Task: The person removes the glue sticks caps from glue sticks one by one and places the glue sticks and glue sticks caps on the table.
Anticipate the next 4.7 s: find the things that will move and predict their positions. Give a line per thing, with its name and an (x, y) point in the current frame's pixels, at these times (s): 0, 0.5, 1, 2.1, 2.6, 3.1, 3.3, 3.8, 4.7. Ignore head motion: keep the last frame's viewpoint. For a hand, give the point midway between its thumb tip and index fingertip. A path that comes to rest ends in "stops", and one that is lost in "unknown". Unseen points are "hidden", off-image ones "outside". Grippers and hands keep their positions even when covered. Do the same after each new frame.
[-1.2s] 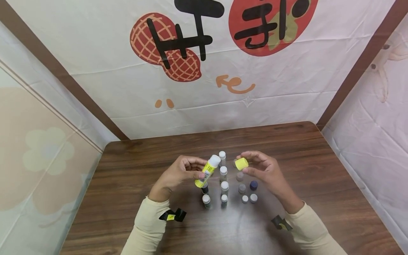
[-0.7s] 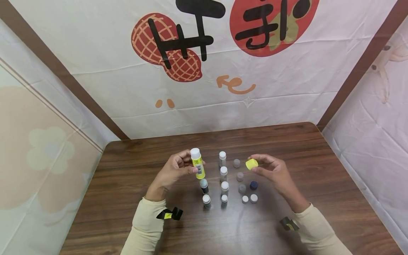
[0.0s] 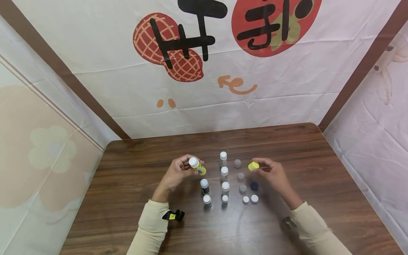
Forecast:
yellow glue stick cap: (254, 166) (251, 170) (251, 172) stops
right hand: (245, 165) (242, 169) (241, 171) (241, 173) stops

